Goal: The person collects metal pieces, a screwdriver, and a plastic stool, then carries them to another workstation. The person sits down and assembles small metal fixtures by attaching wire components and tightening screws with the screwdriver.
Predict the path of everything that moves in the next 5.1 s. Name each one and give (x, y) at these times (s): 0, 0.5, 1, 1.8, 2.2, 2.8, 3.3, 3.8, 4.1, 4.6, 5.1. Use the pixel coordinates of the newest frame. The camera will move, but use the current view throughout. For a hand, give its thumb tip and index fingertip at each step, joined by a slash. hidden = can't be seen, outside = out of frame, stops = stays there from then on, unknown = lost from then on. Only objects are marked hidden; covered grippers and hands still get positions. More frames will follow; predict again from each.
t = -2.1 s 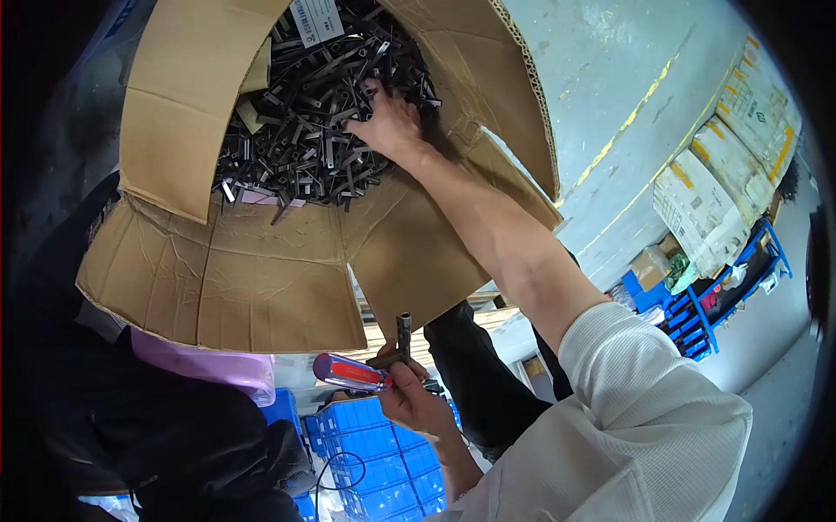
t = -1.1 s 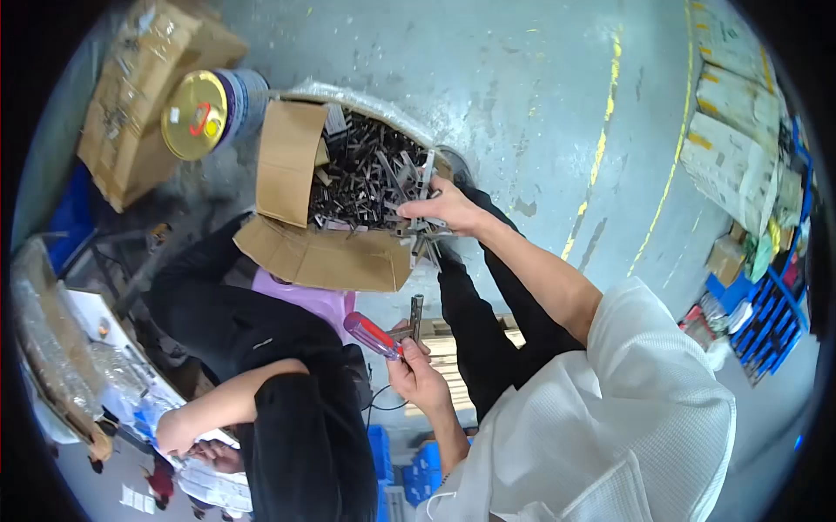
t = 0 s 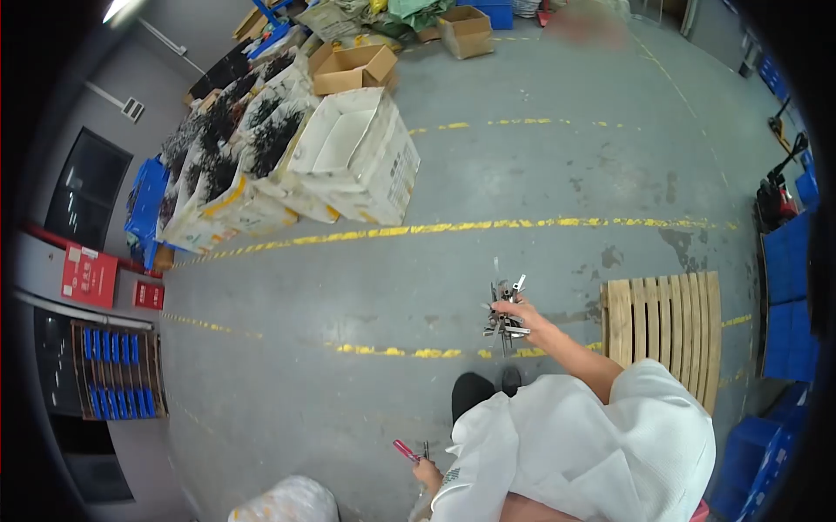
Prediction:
bunch of metal pieces: (506, 315) (508, 133) (528, 70) (598, 201) (666, 333) (658, 507) outside hidden hidden hidden hidden
red-handled screwdriver: (409, 453) (397, 229) (429, 98) (548, 127) (650, 215) (721, 457) (703, 506) outside outside (709, 518) hidden
metal tube fixture: (426, 452) (409, 237) hidden hidden hidden (712, 462) hidden hidden hidden hidden hidden
left hand: (419, 456)/(425, 457) (402, 232)/(403, 235) (446, 110)/(446, 112) (545, 145)/(543, 142) (636, 225)/(635, 222) (713, 458)/(708, 459) (695, 509)/(695, 506) outside outside (702, 521)/outside (696, 516)/(693, 515)
right hand: (494, 305)/(498, 302) (503, 122)/(499, 127) (525, 60)/(528, 70) (611, 195)/(609, 208) (677, 335)/(670, 340) (659, 514)/(652, 513) outside unknown

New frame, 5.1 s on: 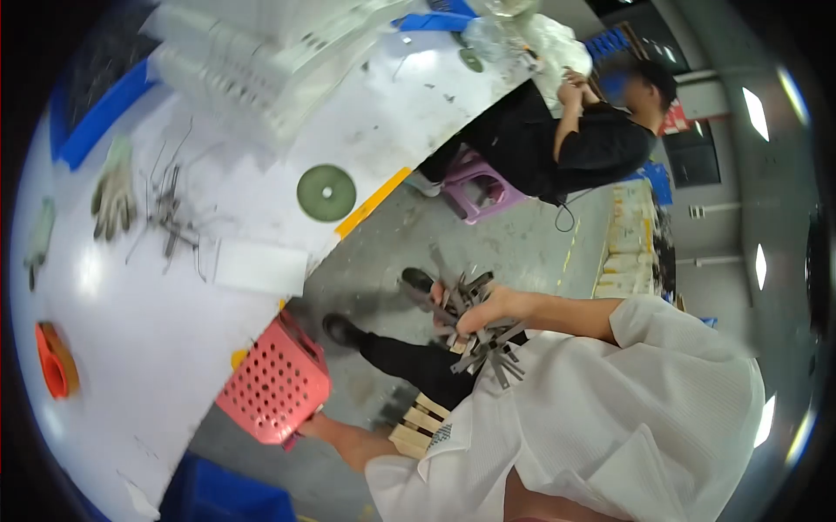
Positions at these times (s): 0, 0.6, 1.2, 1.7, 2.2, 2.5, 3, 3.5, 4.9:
bunch of metal pieces: (470, 322) (545, 343) (603, 355) (621, 379) (647, 380) (667, 384) (673, 381) (664, 382) (663, 385)
red-handled screwdriver: hidden hidden outside (486, 456) (578, 357) (609, 312) (640, 282) (648, 305) (651, 354)
pink plastic stool: (276, 381) (301, 418) (343, 477) (347, 418) (467, 349) (546, 310) (601, 286) (623, 302) (633, 353)
left hand: (283, 411)/(282, 402) (242, 440)/(245, 431) (223, 438)/(227, 426) (304, 395)/(293, 392) (578, 263)/(568, 263) (615, 270)/(609, 269) (642, 275)/(639, 272) (643, 309)/(643, 307) (649, 354)/(649, 354)
right hand: (462, 326)/(436, 296) (539, 338)/(510, 314) (611, 344)/(592, 335) (628, 367)/(620, 366) (650, 375)/(645, 375) (669, 380)/(665, 379) (675, 380)/(672, 380) (666, 381)/(662, 381) (664, 385)/(663, 385)

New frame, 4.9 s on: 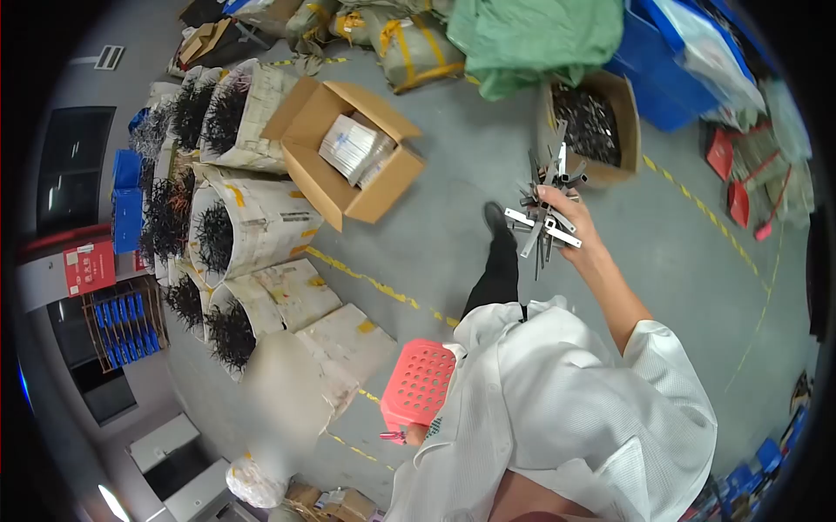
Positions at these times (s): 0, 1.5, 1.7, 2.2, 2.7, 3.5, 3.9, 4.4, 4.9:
bunch of metal pieces: (547, 202) outside outside outside (194, 15) (162, 48) (152, 63) (155, 78) (155, 85)
red-handled screwdriver: (395, 436) (100, 79) (113, 61) (146, 32) (155, 49) (166, 75) (163, 86) (187, 86) (203, 86)
pink plastic stool: (418, 386) (137, 65) (145, 54) (173, 33) (180, 45) (181, 71) (177, 74) (193, 80) (206, 79)
left hand: (398, 418)/(398, 424) (110, 75)/(112, 82) (121, 59)/(124, 63) (148, 32)/(148, 35) (157, 48)/(158, 52) (166, 74)/(169, 74) (164, 82)/(166, 82) (185, 83)/(188, 82) (201, 81)/(205, 81)
right hand: (542, 191)/(539, 189) outside outside outside/(210, 1) (194, 13)/(194, 15) (161, 49)/(163, 50) (151, 64)/(153, 66) (155, 79)/(158, 80) (155, 87)/(157, 88)

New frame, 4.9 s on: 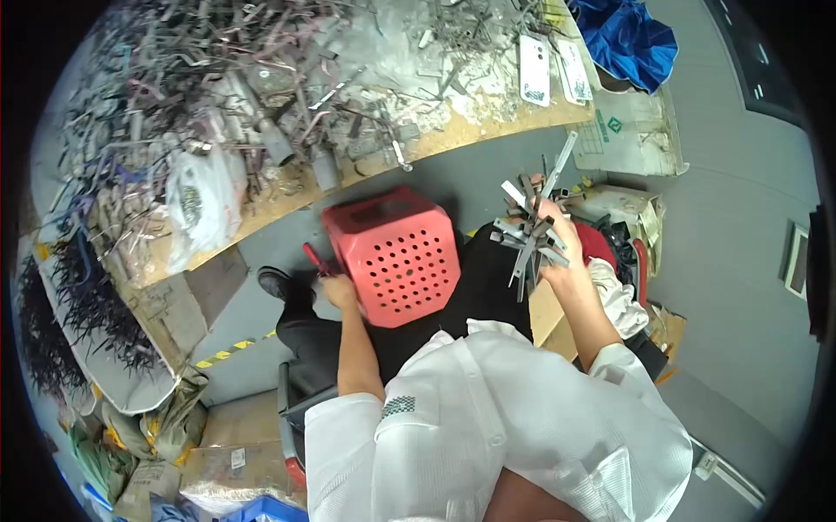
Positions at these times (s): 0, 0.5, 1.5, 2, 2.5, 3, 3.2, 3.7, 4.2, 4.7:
bunch of metal pieces: (533, 224) (506, 150) (480, 76) (493, 86) (503, 89) stops
red-handled screwdriver: (316, 260) (328, 194) (363, 186) (382, 202) (300, 256) (258, 74) (242, 85) (421, 159) (521, 185) (628, 130)
pink plastic stool: (395, 257) (389, 219) stops
left hand: (334, 273)/(323, 276) (333, 208)/(322, 206) (361, 204)/(347, 196) (377, 219)/(372, 215) (321, 275)/(315, 269) (259, 102)/(242, 98) (236, 109)/(224, 96) (428, 200)/(423, 194) (475, 220)/(476, 211) (485, 189)/(487, 178)
right hand: (540, 201)/(526, 197) (518, 127)/(507, 126) (489, 66)/(527, 45) (517, 88)/(550, 73) (521, 89)/(551, 80) (521, 90)/(542, 79) (518, 90)/(530, 79) (530, 115)/(552, 105) (560, 175)/(552, 172) (667, 139)/(658, 128)

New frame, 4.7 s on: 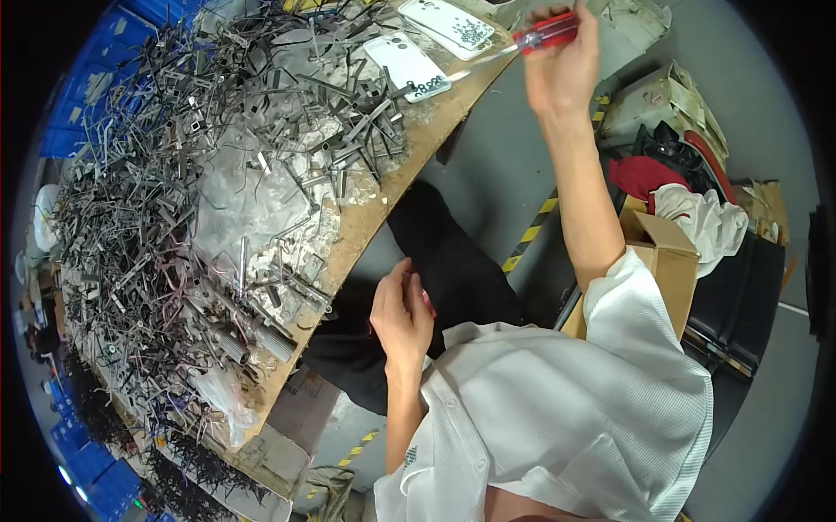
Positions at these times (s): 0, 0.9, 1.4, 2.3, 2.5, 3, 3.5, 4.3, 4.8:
red-handled screwdriver: (539, 35) (294, 206) stops
white tray of screws: (447, 22) (447, 22) (444, 18) (409, 16) (412, 17) (414, 29) stops
left hand: (412, 277)/(406, 263) (410, 320)/(406, 305) (398, 283)/(394, 269) (418, 283)/(416, 272) (415, 284)/(412, 273) (414, 283)/(411, 272) (414, 296)/(412, 283) (407, 281)/(395, 276) (403, 293)/(401, 292)
right hand: outside (328, 241)/(317, 234) (486, 28)/(493, 26) (447, 25)/(452, 25) (455, 28)/(459, 27) (468, 44)/(470, 42) (462, 37)/(466, 34) (406, 277)/(403, 284) (436, 54)/(438, 50)

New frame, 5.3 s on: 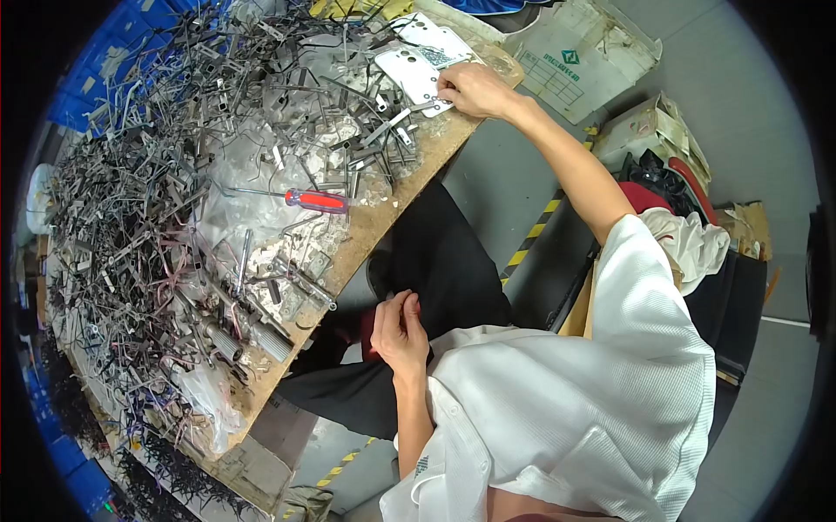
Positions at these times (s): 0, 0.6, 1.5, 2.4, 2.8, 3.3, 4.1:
small screw: hidden hidden (384, 312) (402, 312) (409, 290) (426, 275) (398, 282)
left hand: (408, 295)/(406, 292) (408, 299)/(404, 294) (380, 318)/(376, 316) (397, 324)/(393, 313) (379, 288)/(379, 273) (367, 178)/(374, 158) (340, 329)/(333, 308)
right hand: (442, 92)/(445, 86) (442, 179)/(434, 171) (392, 307)/(384, 307) (410, 315)/(404, 312) (410, 288)/(406, 288) (428, 274)/(423, 274) (402, 276)/(395, 277)

